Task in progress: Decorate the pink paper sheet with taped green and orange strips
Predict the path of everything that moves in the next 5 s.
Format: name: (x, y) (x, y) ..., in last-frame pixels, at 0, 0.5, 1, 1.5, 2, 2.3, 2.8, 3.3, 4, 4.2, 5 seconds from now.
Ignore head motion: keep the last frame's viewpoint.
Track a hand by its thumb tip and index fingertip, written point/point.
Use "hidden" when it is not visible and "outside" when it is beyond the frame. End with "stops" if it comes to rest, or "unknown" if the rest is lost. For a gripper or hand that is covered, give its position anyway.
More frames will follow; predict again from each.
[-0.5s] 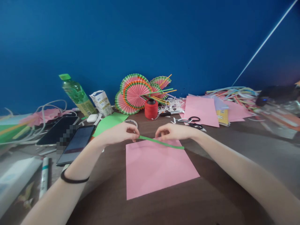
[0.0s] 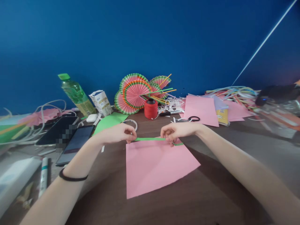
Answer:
green paper strip: (155, 139) (153, 134) (156, 142) (157, 142) (157, 142) (157, 140) (157, 141) (158, 141) (152, 131) (151, 131) (150, 138)
pink paper sheet: (158, 164) (150, 161) (159, 163) (159, 162) (158, 160) (159, 159) (159, 160) (159, 161) (152, 156) stops
left hand: (135, 139)/(134, 142) (136, 137)/(134, 138) (141, 145)/(138, 146) (142, 145)/(139, 146) (142, 145)/(139, 147) (142, 145)/(137, 147) (143, 145)/(137, 147) (142, 145)/(137, 147) (134, 137)/(131, 139) (131, 137)/(132, 136) (129, 144)/(128, 145)
right hand: (166, 142)/(164, 140) (167, 138)/(168, 137) (173, 143)/(170, 141) (173, 141)/(171, 141) (174, 141)/(176, 142) (174, 140)/(175, 140) (178, 140)/(176, 141) (175, 140)/(178, 142) (171, 128)/(171, 128) (171, 128)/(168, 128) (169, 134)/(169, 134)

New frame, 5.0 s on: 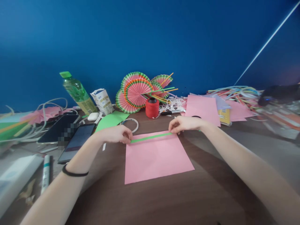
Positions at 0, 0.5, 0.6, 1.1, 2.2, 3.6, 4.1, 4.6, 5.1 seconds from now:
left hand: (131, 143)/(130, 143) (128, 136)/(128, 137) (128, 136)/(128, 138) (130, 138)/(127, 141) (130, 137)/(126, 140) (130, 137)/(124, 138) (129, 137)/(134, 138) (132, 137)/(135, 139) (138, 136)/(135, 138)
right hand: (171, 134)/(171, 133) (172, 130)/(171, 129) (172, 130)/(171, 130) (170, 135)/(174, 134) (166, 133)/(173, 134) stops

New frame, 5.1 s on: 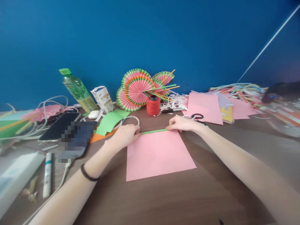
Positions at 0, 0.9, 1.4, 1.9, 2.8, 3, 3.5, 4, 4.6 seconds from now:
green paper strip: (153, 131) (153, 131) (153, 131) (160, 131) stops
left hand: (139, 134)/(136, 136) (138, 134)/(136, 136) (138, 133)/(137, 134) (158, 143)/(160, 130) unknown
right hand: (167, 129)/(174, 130) (168, 130)/(175, 130) (168, 130)/(174, 131) (167, 129)/(174, 130) (168, 129)/(174, 130) (167, 129)/(176, 130) (173, 128)/(179, 129) (172, 129)/(182, 129) (174, 124)/(184, 127)

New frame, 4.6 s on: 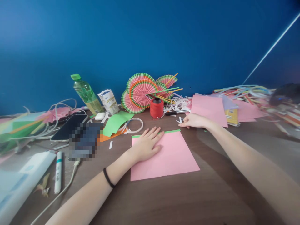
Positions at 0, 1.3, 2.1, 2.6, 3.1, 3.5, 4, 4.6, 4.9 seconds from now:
green paper strip: (165, 132) (157, 133) (158, 130) stops
orange paper piece: (107, 137) (107, 137) (107, 137) (107, 137) (116, 132) (122, 129) (124, 127) (120, 118) (119, 120)
green paper sheet: (117, 122) (117, 122) (117, 122) (112, 118) (115, 115) (118, 113) (118, 115) (117, 119) (117, 122)
left hand: (162, 146)/(164, 133) (141, 132)/(144, 135) (136, 128)/(140, 128) (125, 125)/(127, 123) unknown
right hand: (177, 126)/(188, 129) (172, 130)/(182, 131) (174, 127)/(184, 128) (173, 127)/(184, 128) (173, 127)/(184, 128) (173, 127)/(184, 128) (173, 127)/(184, 128) (198, 120)/(194, 117) (206, 125)/(197, 118)

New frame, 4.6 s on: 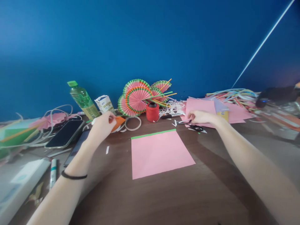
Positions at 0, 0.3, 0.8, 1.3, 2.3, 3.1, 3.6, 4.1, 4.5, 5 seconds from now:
orange paper piece: (116, 124) (115, 126) (121, 125) (125, 123) (129, 120) (129, 118) (134, 118) (136, 118) stops
black-handled scissors: (194, 126) (193, 124) (188, 120) (185, 113) (165, 127) (163, 133) (158, 138) stops
green paper sheet: (111, 123) (109, 125) (103, 130) stops
left hand: (114, 121)/(115, 119) (111, 114)/(110, 110) (115, 119)/(115, 113) (123, 120)/(122, 114) (122, 116)/(121, 110) (118, 115)/(119, 107) (119, 115)/(123, 108) (121, 115)/(124, 108) stops
right hand: (192, 123)/(188, 121) (199, 127)/(191, 121) (190, 124)/(187, 120) (183, 116)/(185, 116) (168, 134)/(168, 133) (165, 139)/(163, 136) (164, 147)/(160, 144) (163, 149)/(159, 146) stops

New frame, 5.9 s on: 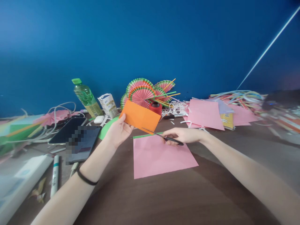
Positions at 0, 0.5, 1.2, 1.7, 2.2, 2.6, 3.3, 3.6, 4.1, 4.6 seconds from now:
orange paper piece: (141, 117) (141, 118) (143, 122) (149, 123) (150, 124) (151, 123) (151, 122) (151, 124) (155, 125) (158, 127)
black-handled scissors: (164, 137) (165, 136) (168, 137) (168, 136) (168, 136) (168, 135) (170, 134) (171, 135) (169, 136) (167, 137)
left hand: (125, 114)/(129, 106) (126, 116)/(129, 109) (132, 122)/(133, 118) (137, 124)/(139, 119) (139, 124)/(141, 120) (138, 124)/(141, 119) (138, 124)/(140, 120) (138, 126)/(137, 125) (141, 128)/(141, 127) (144, 129)/(144, 129)
right hand: (166, 144)/(166, 145) (167, 144)/(165, 144) (173, 145)/(167, 146) (172, 143)/(168, 145) (172, 143)/(168, 145) (172, 142)/(169, 144) (174, 141)/(170, 142) (175, 142)/(169, 143) (176, 145)/(167, 144) (175, 146)/(167, 146)

